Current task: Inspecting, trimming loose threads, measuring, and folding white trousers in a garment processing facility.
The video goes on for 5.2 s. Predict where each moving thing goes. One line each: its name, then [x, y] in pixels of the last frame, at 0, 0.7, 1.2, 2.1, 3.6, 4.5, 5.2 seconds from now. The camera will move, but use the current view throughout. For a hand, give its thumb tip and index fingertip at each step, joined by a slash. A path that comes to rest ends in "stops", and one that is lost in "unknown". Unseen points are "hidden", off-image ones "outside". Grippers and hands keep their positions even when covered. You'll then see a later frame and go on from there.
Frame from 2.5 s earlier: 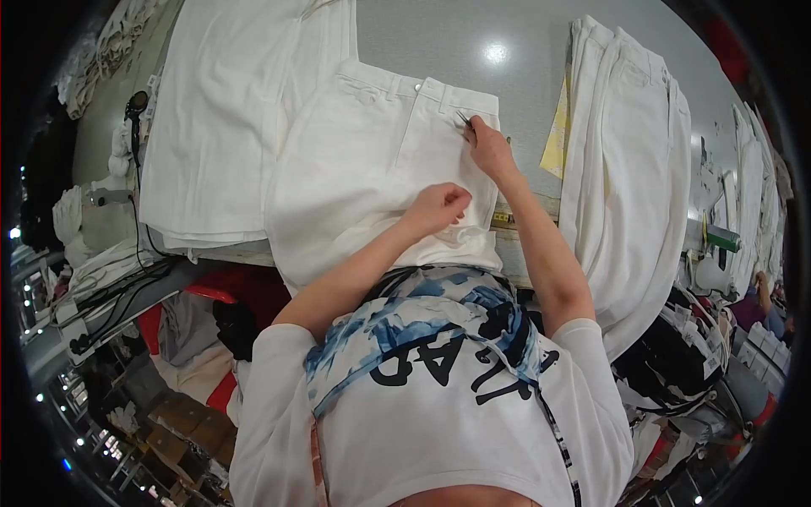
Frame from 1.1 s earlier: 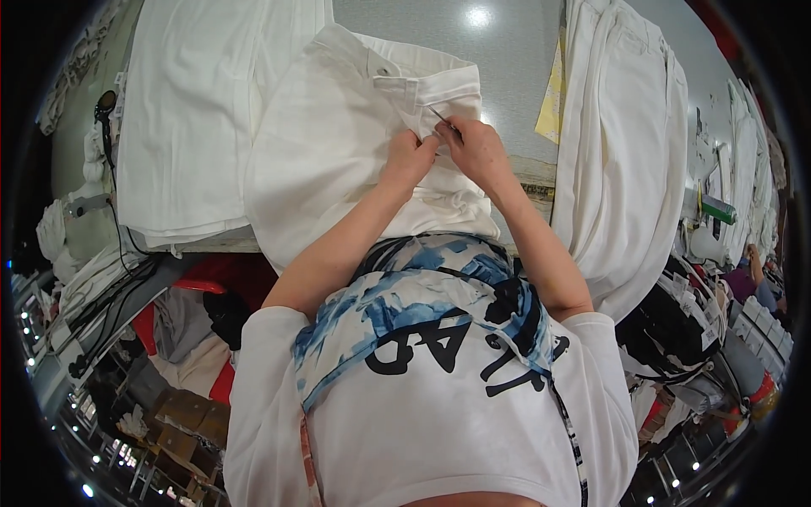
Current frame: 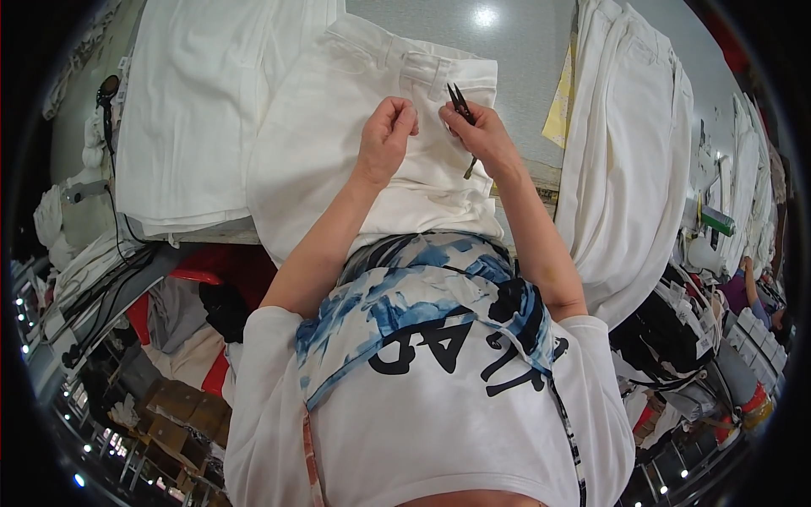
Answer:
black thread snips: [461, 106] [457, 107] [477, 80] hidden [613, 238] hidden [605, 28]
white denim garment: [367, 152] [368, 154] [377, 151] [39, 258] [461, 146] [634, 300] [660, 149]
left hand: [413, 109]/[417, 110] [424, 116]/[426, 118] [286, 95]/[274, 93] [75, 150]/[71, 126] [391, 223]/[393, 211] [508, 333]/[515, 321] [451, 217]/[447, 210]
right hand: [441, 111]/[440, 120] [438, 116]/[435, 120] [458, 80]/[457, 80] unknown

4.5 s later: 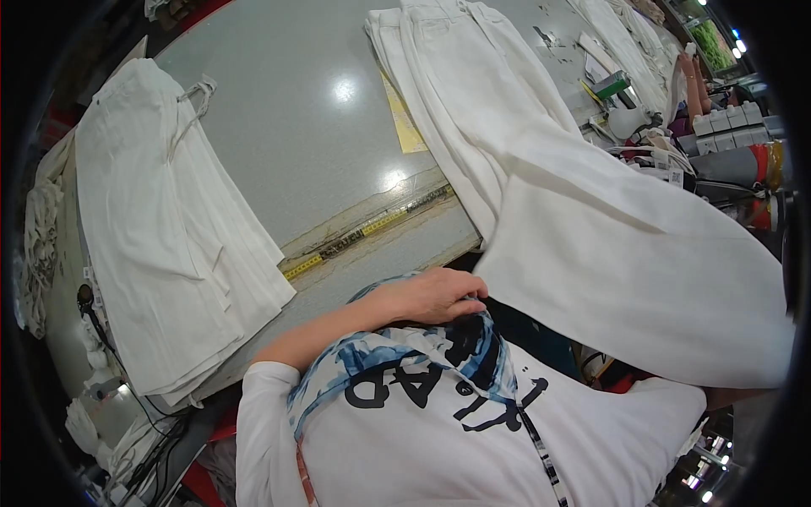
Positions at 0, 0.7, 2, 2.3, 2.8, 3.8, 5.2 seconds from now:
black thread snips: hidden [396, 35] hidden [590, 135] [299, 217] [274, 220] [286, 237]
white denim garment: [596, 209] [498, 76] [458, 104] stops
white denim garment: [158, 228] [158, 228] [158, 228] [132, 280] [176, 299] [183, 297] [194, 275]
left hand: [473, 316]/[475, 304] [373, 263]/[369, 260] [226, 283]/[211, 279] [213, 293]/[204, 294] [322, 304]/[317, 304] [268, 241]/[261, 233] [143, 321]/[146, 325]
right hand: [776, 307]/[777, 299] [398, 39]/[398, 37] [589, 186]/[590, 187] [583, 140]/[586, 140] [292, 224]/[292, 216] [265, 232]/[269, 239] [285, 242]/[275, 227]

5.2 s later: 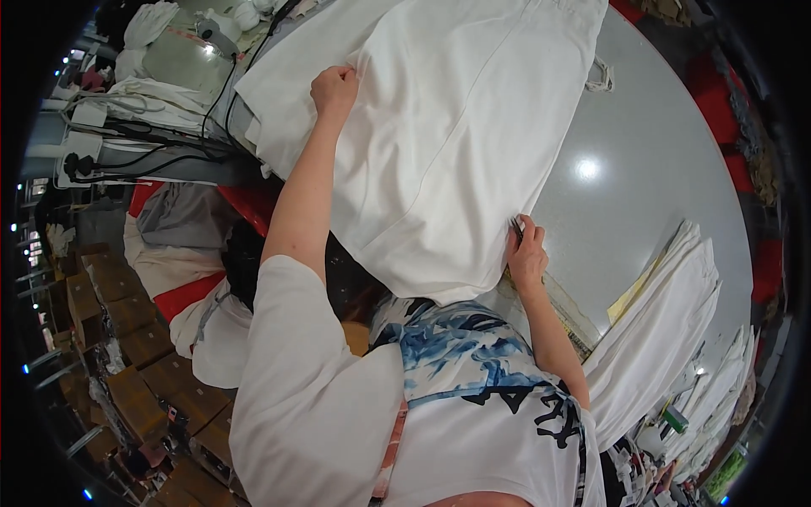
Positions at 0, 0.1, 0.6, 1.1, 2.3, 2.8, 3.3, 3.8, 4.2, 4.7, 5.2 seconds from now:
black thread snips: [517, 232] [518, 231] [520, 231] [524, 231] [537, 233] [546, 294] [522, 338] [588, 342] [617, 321] [629, 294] [629, 295]
white denim garment: [450, 139] [451, 139] [443, 143] [436, 143] [443, 134] [461, 142] [467, 173] [490, 159] stops
left hand: [349, 72]/[343, 76] [344, 73]/[343, 77] [327, 170]/[329, 173] [320, 134]/[318, 127] [325, 117]/[317, 114] [289, 143]/[289, 155] [431, 110]/[425, 100] [531, 254]/[526, 254] [592, 306]/[595, 290] [614, 291]/[611, 272] [617, 291]/[613, 280]
right hand: [512, 232]/[522, 216] [512, 232]/[523, 217] [515, 232]/[524, 218] [516, 231]/[526, 217] [526, 230]/[533, 237] [544, 288]/[551, 293] [515, 336]/[521, 338] [585, 336]/[586, 337] [616, 317]/[618, 316] [628, 292]/[630, 289] [628, 292]/[629, 287]

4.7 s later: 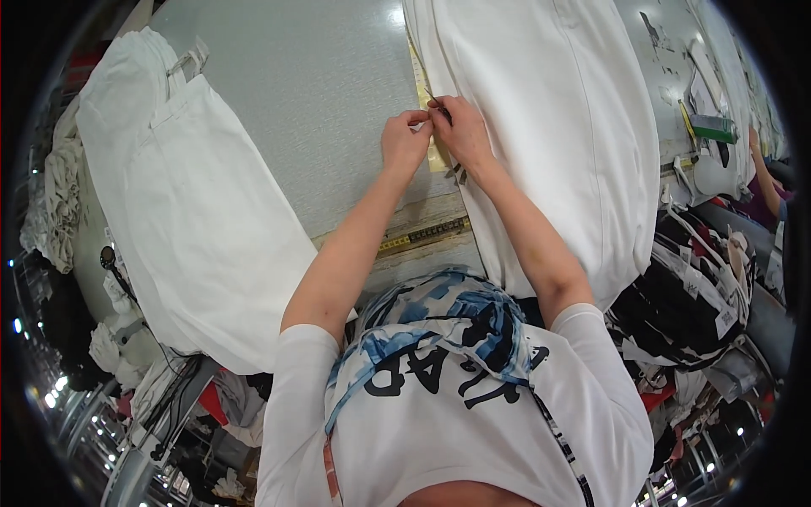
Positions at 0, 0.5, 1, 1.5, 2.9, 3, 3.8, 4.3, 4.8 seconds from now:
black thread snips: [441, 109] [444, 110] [446, 109] [456, 114] hidden hidden hidden outside [585, 26]
white denim garment: [558, 139] [558, 139] [558, 139] [558, 139] [558, 139] [558, 139] [558, 139] [517, 93] [545, 99]
white denim garment: [215, 228] [215, 228] [215, 228] [215, 228] [249, 258] [251, 259] [248, 255] [262, 211] [262, 211]
left hand: [431, 126]/[413, 113] [431, 123]/[422, 117] [429, 127]/[427, 116] [420, 126]/[416, 111] [322, 207]/[333, 201] [324, 212]/[333, 204] [316, 205]/[322, 200] [377, 175]/[372, 164] [531, 53]/[524, 32]
right hand: [435, 111]/[436, 104] [434, 112]/[433, 105] [433, 115]/[433, 106] [443, 114]/[446, 110] [324, 218]/[324, 207] [327, 207]/[331, 200] [447, 76]/[444, 68] outside [589, 22]/[585, 5]

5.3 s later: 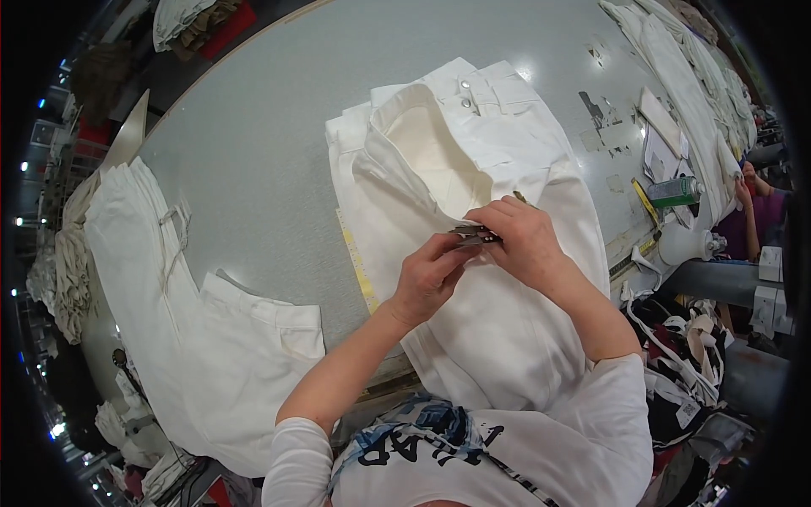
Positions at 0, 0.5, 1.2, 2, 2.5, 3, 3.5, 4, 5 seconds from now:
black thread snips: [475, 236] [479, 260] [477, 277] [480, 278] [467, 300] [462, 321] [463, 314] [529, 250] [522, 245]
white denim garment: [488, 273] [493, 283] [488, 293] [483, 292] [488, 300] [491, 308] stops
left hand: [458, 264]/[475, 250] [455, 277]/[455, 254] [445, 281]/[454, 257] [441, 282]/[447, 279] [439, 304]/[444, 301] [435, 317]/[442, 317] [433, 312]/[443, 314] [437, 346]/[438, 343] [459, 245]/[460, 247]
right hand: [483, 240]/[475, 217] [484, 269]/[476, 247] [497, 266]/[480, 254] [483, 272]/[474, 265] [461, 293]/[464, 289] [454, 307]/[457, 305] [455, 305]/[457, 301] [503, 254]/[506, 247] [509, 245]/[508, 241]

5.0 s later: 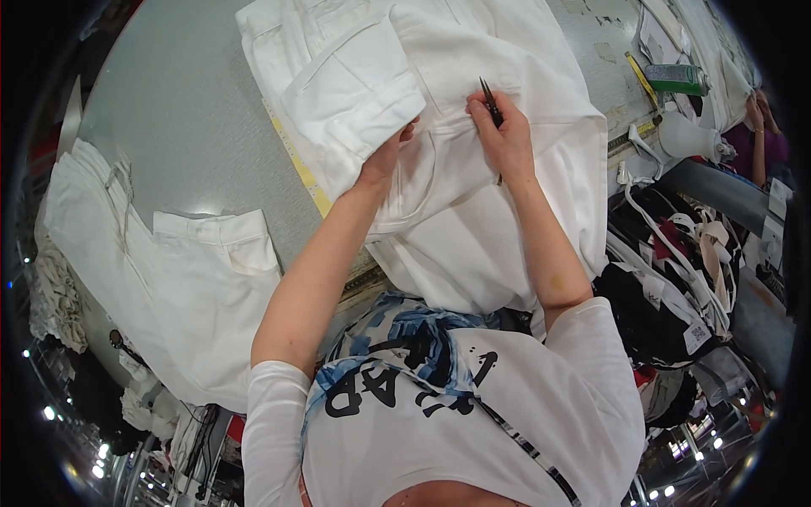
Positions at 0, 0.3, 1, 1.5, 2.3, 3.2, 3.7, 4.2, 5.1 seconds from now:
black thread snips: [492, 105] [469, 137] [464, 133] [452, 136] [451, 137] [512, 67] outside [440, 53] [388, 34]
white denim garment: [463, 184] [460, 185] [459, 188] [462, 191] [460, 194] [465, 175] [451, 154] [464, 142] [473, 153]
left hand: [408, 108]/[411, 111] [429, 117]/[426, 121] [426, 118]/[422, 124] [424, 114]/[418, 118] [430, 118]/[427, 112] [317, 337]/[317, 334] [332, 374]/[331, 374] [390, 49]/[377, 24] [398, 95]/[396, 84]
right hand: [474, 105]/[473, 101] [463, 133]/[463, 123] [453, 134]/[453, 149] [453, 126]/[447, 153] [452, 128]/[444, 149] [510, 64]/[496, 76] outside [425, 53]/[432, 39] [406, 50]/[419, 44]

